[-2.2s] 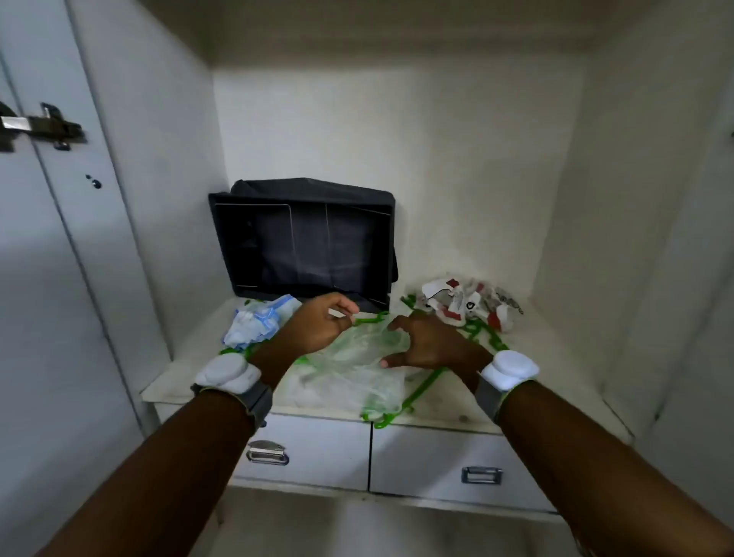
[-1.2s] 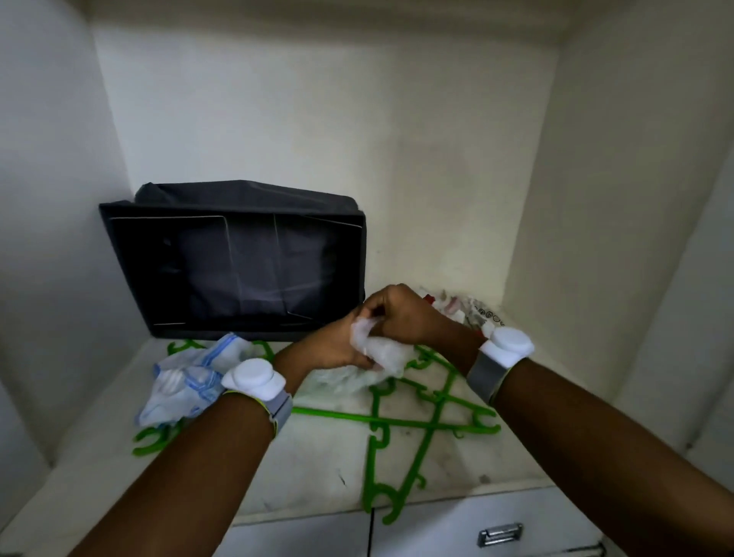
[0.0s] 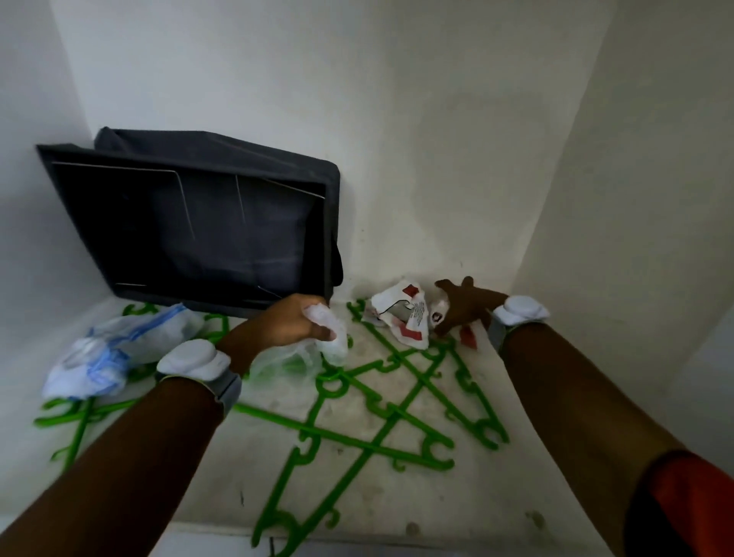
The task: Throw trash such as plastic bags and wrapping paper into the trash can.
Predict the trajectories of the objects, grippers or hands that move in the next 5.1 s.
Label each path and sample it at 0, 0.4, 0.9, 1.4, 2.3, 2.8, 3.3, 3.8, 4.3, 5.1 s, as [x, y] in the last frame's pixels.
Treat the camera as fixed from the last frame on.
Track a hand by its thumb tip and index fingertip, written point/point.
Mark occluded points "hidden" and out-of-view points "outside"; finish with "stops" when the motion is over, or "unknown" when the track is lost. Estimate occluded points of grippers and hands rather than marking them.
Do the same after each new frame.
clear plastic bag: [300, 350] [315, 343] [333, 341] [266, 348] [279, 346] [245, 359] [129, 334] outside [0, 390] hidden
white wrapper with black logo: [450, 318] [457, 321] [356, 292] [286, 303] [309, 295] [259, 299] [73, 246] outside outside hidden
white and red crumpled wrapper: [401, 310] [401, 310] [401, 310] [393, 315] [375, 273] [277, 281] [128, 251] outside outside hidden
blue and white plastic bag: [115, 354] [115, 354] [115, 354] [115, 354] [115, 354] [115, 354] [115, 354] [63, 398] [133, 348] outside
left hand: [335, 338]/[330, 325] [349, 335]/[354, 311] [362, 332]/[364, 245] [296, 319]/[302, 310] [308, 323]/[301, 266] [289, 329]/[272, 282] [131, 270]/[118, 247] outside [12, 334]/[11, 311] unknown
right hand: [436, 335]/[438, 283] [470, 327]/[463, 318] [360, 296]/[356, 285] [391, 298]/[391, 278] [372, 274]/[371, 277] [269, 271]/[268, 265] [214, 236]/[216, 243] [47, 403]/[66, 352] [137, 340]/[132, 324] outside

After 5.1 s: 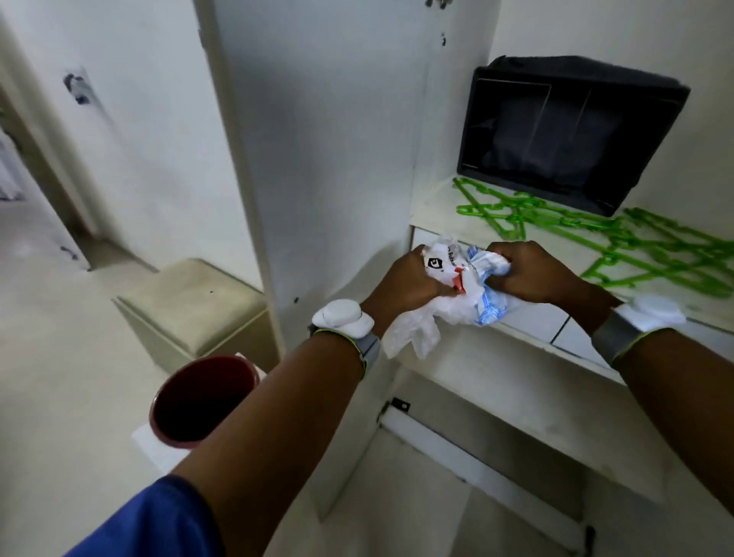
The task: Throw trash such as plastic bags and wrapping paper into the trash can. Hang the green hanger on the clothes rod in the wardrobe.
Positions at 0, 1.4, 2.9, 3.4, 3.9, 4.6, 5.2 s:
clear plastic bag: [419, 327] [185, 396] [196, 421] [196, 421] hidden hidden hidden
white wrapper with black logo: [445, 266] [181, 345] [216, 388] [216, 388] hidden hidden hidden
white and red crumpled wrapper: [464, 276] [188, 347] [218, 408] [218, 408] hidden hidden hidden
blue and white plastic bag: [487, 287] [222, 352] [241, 391] [241, 391] hidden hidden hidden
left hand: [453, 296]/[447, 272] [191, 350]/[187, 347] [187, 393]/[193, 393] [382, 421]/[384, 425] [597, 253]/[586, 252] [598, 219]/[601, 209] [583, 200]/[586, 195]
right hand: [487, 285]/[486, 276] [207, 357]/[215, 353] [200, 399]/[204, 395] [393, 434]/[399, 436] [620, 284]/[628, 273] [657, 247]/[661, 243] [602, 229]/[608, 232]

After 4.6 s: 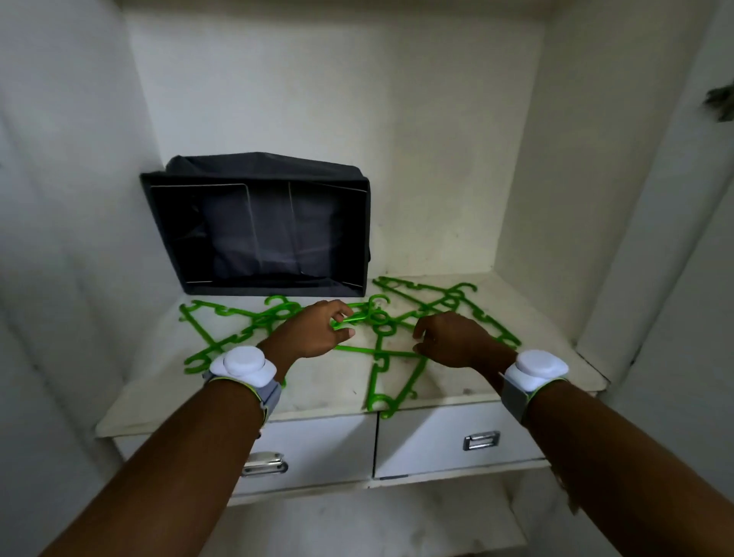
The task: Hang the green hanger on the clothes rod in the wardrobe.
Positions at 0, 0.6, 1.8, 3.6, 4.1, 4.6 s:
green plastic hanger: [361, 339] [362, 336] [340, 326] [321, 319] [308, 340] [332, 323]
green plastic hanger: [270, 325] [270, 325] [287, 328] [308, 333] [306, 341] [330, 328]
left hand: [351, 332]/[349, 317] [331, 300]/[332, 292] [288, 303]/[285, 310] unknown
right hand: [414, 346]/[414, 336] [360, 332]/[368, 329] [351, 310]/[359, 313] [333, 310]/[342, 318] [320, 326]/[333, 319] [346, 306]/[359, 307]

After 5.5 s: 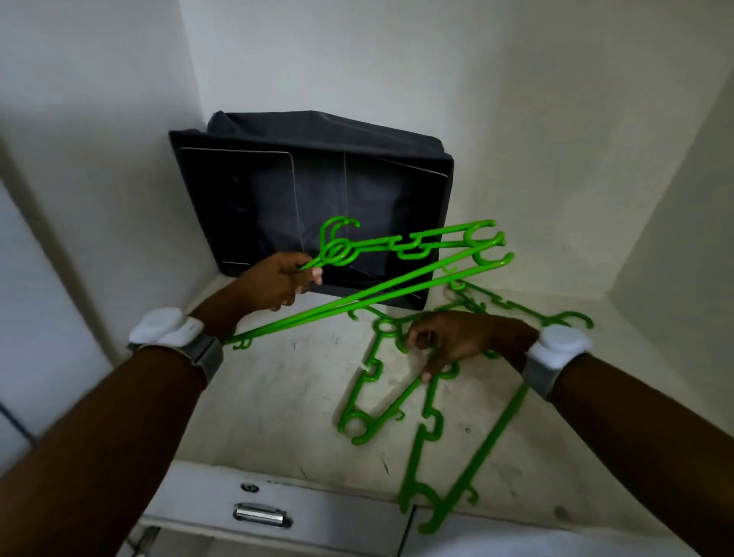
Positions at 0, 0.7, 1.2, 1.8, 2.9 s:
green plastic hanger: [350, 276] [349, 264] [343, 216] [406, 308] [393, 279]
green plastic hanger: [347, 281] [352, 271] [350, 224] [403, 317] [393, 286]
green plastic hanger: [401, 368] [408, 313] [514, 213] [428, 317] [406, 284]
left hand: [319, 270]/[318, 281] [316, 257]/[315, 271] [306, 221]/[306, 234] [371, 289]/[361, 294] [365, 263]/[350, 268]
right hand: [424, 376]/[411, 350] [426, 312]/[423, 302] [540, 219]/[526, 232] [455, 325]/[448, 325] [363, 370]/[360, 305]

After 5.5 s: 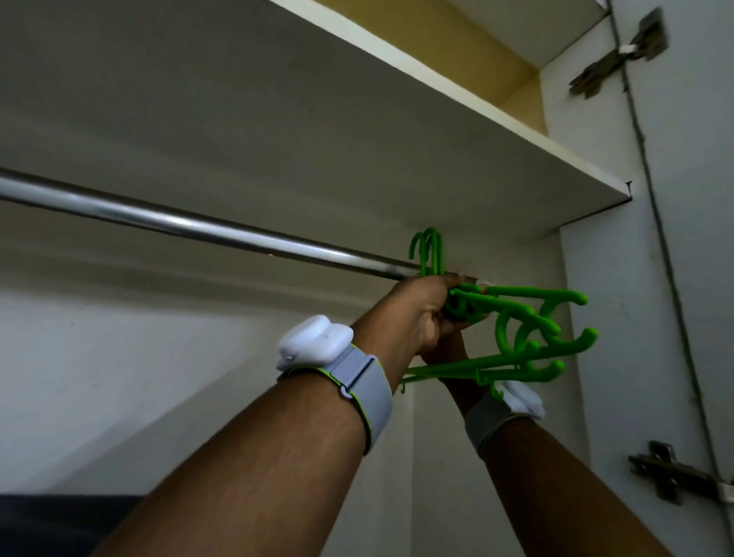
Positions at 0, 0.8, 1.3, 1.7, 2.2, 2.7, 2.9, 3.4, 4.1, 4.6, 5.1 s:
green plastic hanger: [476, 333] [468, 367] [446, 368] stops
green plastic hanger: [484, 335] [478, 369] [449, 368] stops
green plastic hanger: [468, 335] [459, 369] [438, 368] stops
left hand: [463, 276]/[469, 284] [450, 314]/[455, 317] [416, 314]/[439, 349] outside outside outside outside outside outside outside outside

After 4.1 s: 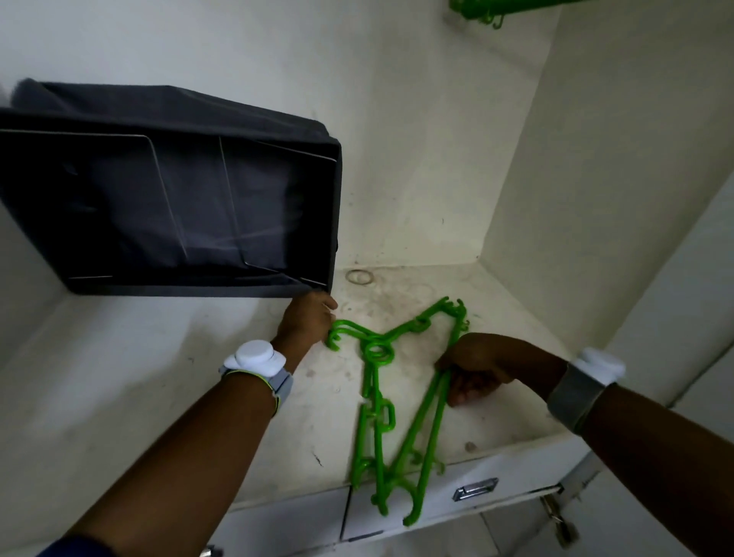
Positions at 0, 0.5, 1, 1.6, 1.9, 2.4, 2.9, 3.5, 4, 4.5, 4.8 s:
green plastic hanger: [399, 385] [397, 383] [397, 382] [413, 325] [439, 245] [605, 35] outside outside outside outside outside
green plastic hanger: [411, 390] [405, 389] [408, 388] [418, 328] [441, 253] [576, 56] outside outside outside outside outside
left hand: [329, 319]/[334, 314] [353, 336]/[344, 320] [341, 323]/[340, 323] [401, 231]/[418, 229] [418, 119]/[438, 112] outside outside outside outside outside outside
right hand: [438, 367]/[448, 391] [445, 363]/[441, 391] [445, 341]/[467, 364] [487, 206]/[483, 229] [476, 199]/[473, 201] [401, 68]/[392, 33] outside outside outside [511, 31]/[511, 11] [427, 152]/[422, 141]

